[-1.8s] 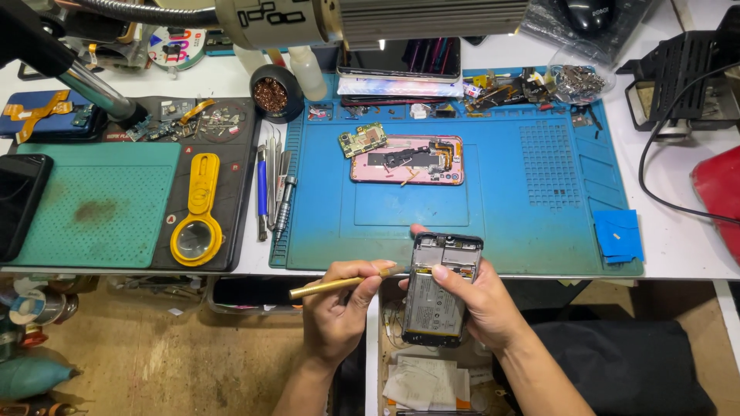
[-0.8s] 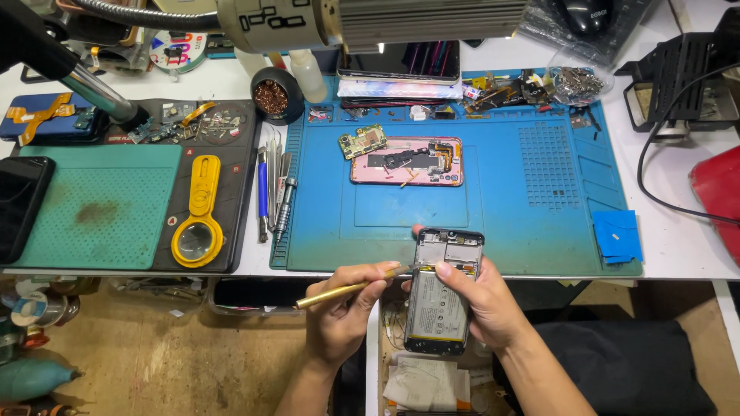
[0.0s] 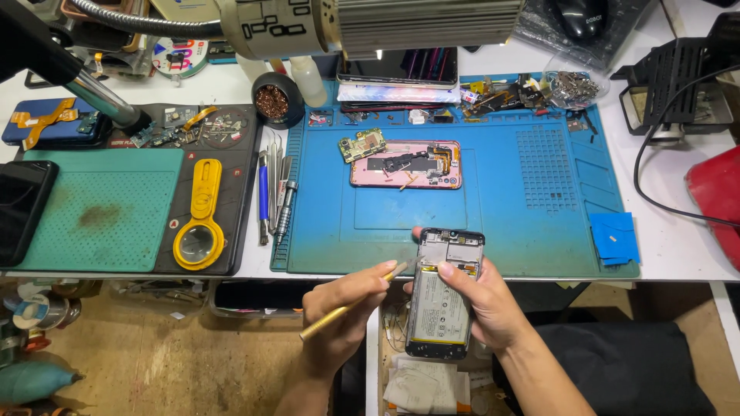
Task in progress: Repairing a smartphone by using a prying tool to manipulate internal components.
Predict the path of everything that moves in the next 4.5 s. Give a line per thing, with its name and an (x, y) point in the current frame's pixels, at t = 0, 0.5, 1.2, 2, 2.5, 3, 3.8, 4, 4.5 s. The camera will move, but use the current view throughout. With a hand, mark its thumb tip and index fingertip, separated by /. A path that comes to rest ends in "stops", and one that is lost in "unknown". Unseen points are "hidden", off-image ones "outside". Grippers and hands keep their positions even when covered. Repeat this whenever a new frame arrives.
opened black smartphone with exposed battery: (445, 294) (443, 291) (450, 289) (445, 292) (449, 293) (453, 268) (451, 278) (454, 280) (449, 296)
gold-handled prying tool: (356, 298) (362, 293) (386, 315) (362, 298) (377, 312) (347, 298) (299, 275) (328, 262) (334, 253)
left hand: (380, 294)/(385, 284) (383, 290)/(385, 283) (402, 304)/(410, 295) (387, 291)/(392, 283) (398, 304)/(408, 293) unknown
right hand: (439, 267)/(419, 234) (436, 269)/(419, 235) (447, 260)/(427, 233) (440, 268)/(420, 232) (445, 265)/(425, 234) (452, 245)/(438, 238) (449, 255)/(442, 215) (452, 255)/(442, 218) (450, 263)/(429, 226)

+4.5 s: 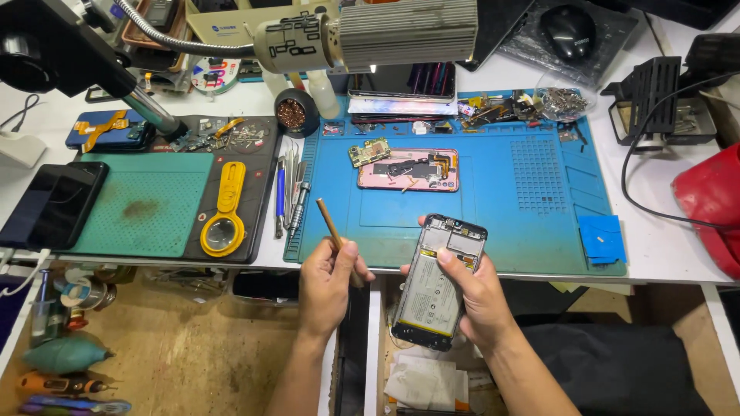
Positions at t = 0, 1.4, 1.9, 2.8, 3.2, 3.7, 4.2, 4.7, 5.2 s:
opened black smartphone with exposed battery: (439, 282) (415, 293) stops
gold-handled prying tool: (339, 243) (359, 265) (359, 265) (361, 264) (361, 265) (362, 265) (364, 267) (368, 271) (369, 273)
left hand: (354, 244)/(358, 256) (393, 277)/(392, 278) (395, 275)/(391, 278) (395, 278)/(390, 280) (397, 276)/(396, 277) (394, 276)/(399, 273) (395, 271)/(392, 280) (389, 274)/(390, 280) (395, 276)/(380, 290)
right hand: (439, 251)/(424, 221) (400, 276)/(398, 238) (402, 273)/(400, 233) (401, 276)/(397, 236) (406, 271)/(398, 234) (407, 269)/(393, 237) (407, 273)/(397, 240) (405, 275)/(394, 236) (401, 279)/(393, 238)

